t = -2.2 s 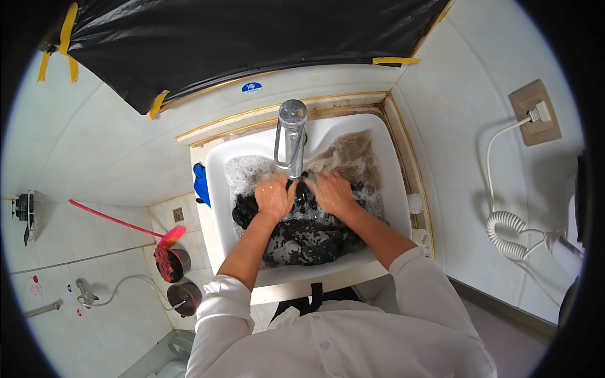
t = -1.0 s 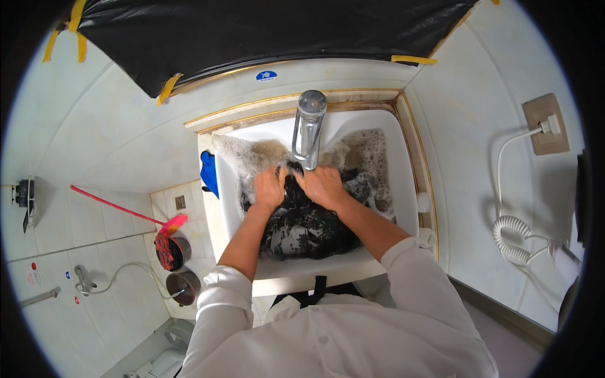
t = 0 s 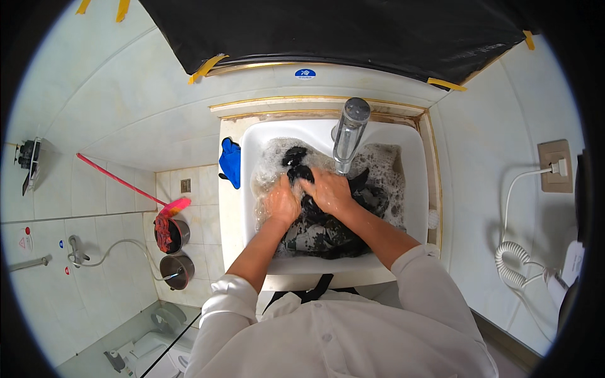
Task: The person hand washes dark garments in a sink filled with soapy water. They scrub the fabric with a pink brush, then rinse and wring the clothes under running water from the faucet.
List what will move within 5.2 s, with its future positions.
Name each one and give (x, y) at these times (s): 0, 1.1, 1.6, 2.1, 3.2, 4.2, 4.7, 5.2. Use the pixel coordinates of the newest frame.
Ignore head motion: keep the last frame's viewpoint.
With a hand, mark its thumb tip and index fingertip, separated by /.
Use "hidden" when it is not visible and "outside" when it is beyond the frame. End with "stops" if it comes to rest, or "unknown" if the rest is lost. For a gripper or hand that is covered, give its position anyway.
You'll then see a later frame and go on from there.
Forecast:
black garment: (304, 189) (307, 193) (304, 175) (292, 170) (299, 174) (279, 184) stops
green camouflage garment: (326, 236) (326, 236) (326, 236) (333, 214) (357, 209) (366, 210) (320, 202) (326, 196)
left hand: (296, 188)/(286, 176) (300, 182)/(287, 181) (285, 160)/(275, 171) (296, 200)/(278, 185) (314, 205)/(317, 190) (338, 231)/(328, 214) (259, 197)/(253, 197) (265, 188)/(266, 185)
right hand: (303, 185)/(314, 172) (317, 198)/(313, 178) (323, 179)/(333, 154) (354, 206)/(369, 178) (343, 213)/(362, 192) (372, 234)/(390, 213) (377, 219)/(391, 192) (323, 232)/(327, 220)

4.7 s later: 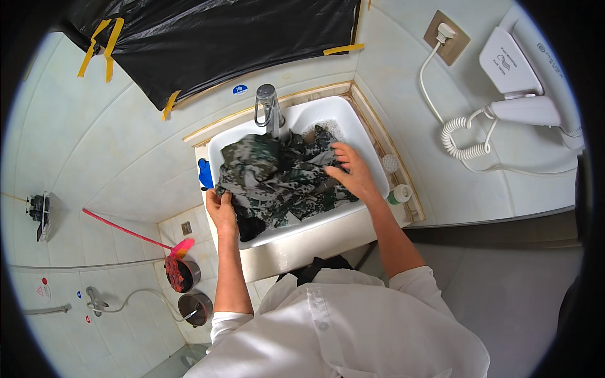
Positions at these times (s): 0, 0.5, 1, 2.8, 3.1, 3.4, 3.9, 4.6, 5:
green camouflage garment: (279, 180) (284, 175) (281, 178) (296, 174) (301, 188) (306, 184) (302, 181) (306, 185) (306, 175)
left hand: (230, 190)/(225, 191) (234, 184)/(236, 182) (221, 182)/(222, 184) (310, 205)/(305, 162) (307, 182)/(298, 164) (308, 159)/(297, 160) (291, 153)/(285, 138) (307, 163)/(297, 159) (295, 138)/(291, 147)
right hand: (327, 173)/(331, 147) (296, 210)/(298, 199) (319, 169)/(321, 167) (311, 182)/(312, 163) (313, 165)/(317, 162) (311, 148)/(318, 149) (295, 169)/(298, 152) (309, 171)/(309, 157) (304, 146)/(312, 144)

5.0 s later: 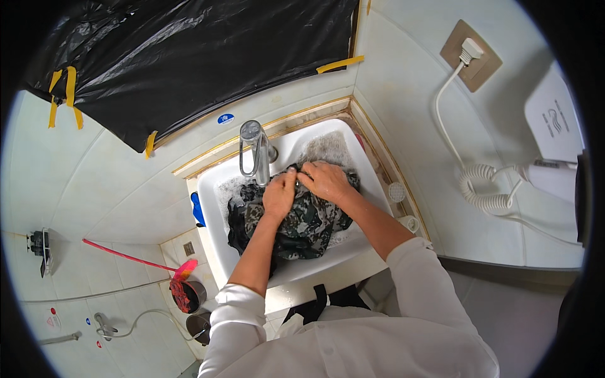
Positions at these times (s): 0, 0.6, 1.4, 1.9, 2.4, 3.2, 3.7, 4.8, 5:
green camouflage garment: (304, 215) (304, 230) (312, 215) (306, 203) (332, 187) (299, 208) (304, 218) (316, 207) (317, 219)
left hand: (290, 170)/(288, 177) (302, 236)/(295, 218) (305, 184)/(297, 193) (300, 231)/(273, 207) (295, 220)/(285, 200) (255, 203)/(245, 192) (304, 207)/(274, 178) (297, 194)/(287, 184) (303, 191)/(287, 180)
right hand: (301, 177)/(310, 173) (319, 247)/(313, 219) (320, 181)/(324, 178) (337, 169)/(345, 180) (370, 166)/(365, 165) (326, 229)/(322, 219) (302, 180)/(301, 172) (307, 171)/(315, 163) (299, 176)/(310, 170)

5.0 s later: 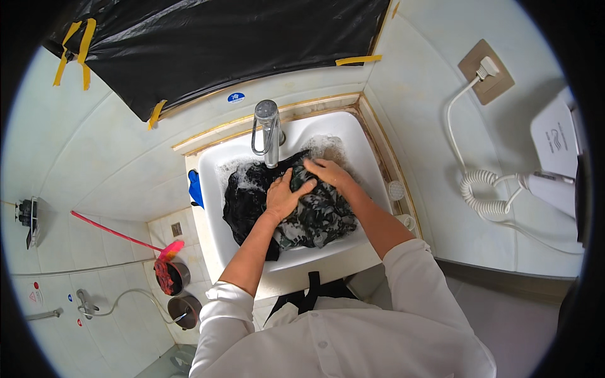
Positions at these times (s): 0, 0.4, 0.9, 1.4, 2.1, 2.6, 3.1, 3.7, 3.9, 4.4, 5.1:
green camouflage garment: (315, 208) (313, 218) (314, 203) (314, 201) (313, 212) (315, 201) (308, 213) (312, 204) (315, 204) (313, 196) (306, 197)
left hand: (305, 178)/(288, 166) (301, 218)/(297, 197) (302, 180)/(294, 180) (295, 171)/(291, 175) (303, 198)/(300, 190) (312, 174)/(289, 171) (284, 193)/(273, 172) (298, 181)/(295, 183) (301, 172)/(292, 170) (307, 213)/(274, 184) (252, 211)/(221, 189)
right hand: (302, 164)/(312, 160) (307, 220)/(303, 210) (311, 175)/(315, 177) (317, 167)/(329, 164) (308, 199)/(315, 191) (314, 155)/(320, 157) (286, 196)/(289, 181) (306, 183)/(309, 178) (302, 174)/(306, 174) (337, 149)/(329, 153) (351, 160)/(353, 149)

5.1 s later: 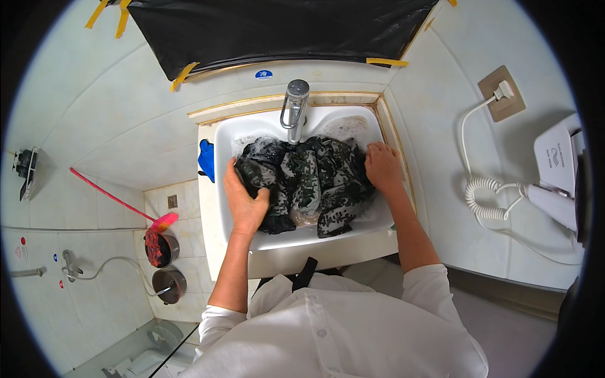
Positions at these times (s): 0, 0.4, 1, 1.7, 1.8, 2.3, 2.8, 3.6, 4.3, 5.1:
left hand: (263, 187)/(236, 160) (317, 189)/(301, 166) (312, 162)/(304, 162) (317, 220)/(313, 156) (323, 219)/(319, 161) (319, 174)/(306, 160) (321, 203)/(309, 175) (321, 187)/(306, 168) (321, 207)/(307, 156) (332, 178)/(314, 163)
right hand: (363, 154)/(367, 144) (320, 173)/(326, 156) (321, 151)/(328, 149) (319, 186)/(328, 156) (317, 189)/(325, 163) (309, 152)/(321, 153) (325, 173)/(330, 158) (329, 158)/(330, 155) (319, 184)/(325, 180) (325, 165)/(329, 157)

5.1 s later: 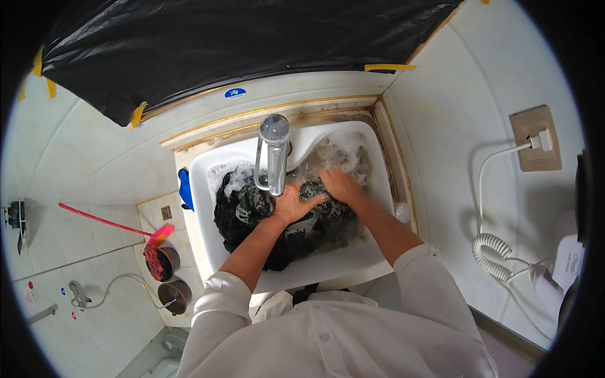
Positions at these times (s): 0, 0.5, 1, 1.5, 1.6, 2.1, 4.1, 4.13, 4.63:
black garment: (231, 210) (231, 210) (231, 210) (246, 224) (249, 221) (261, 234) (257, 230) (255, 231) (268, 229)
green camouflage garment: (307, 215) (302, 216) (306, 228) (341, 191) (342, 189) stops
left hand: (326, 202)/(306, 182) (329, 217)/(313, 191) (344, 271)/(352, 253) (278, 248)/(232, 216) (282, 244)/(233, 212) (253, 220)/(249, 214) (293, 261)/(237, 216) (296, 264)/(239, 217) (288, 232)/(258, 207)
right hand: (318, 182)/(322, 171) (331, 175)/(334, 174) (289, 234)/(288, 216) (363, 162)/(371, 158) (362, 160)/(370, 157) (283, 220)/(270, 210) (256, 226)/(250, 205) (262, 232)/(253, 211) (259, 202)/(264, 191)

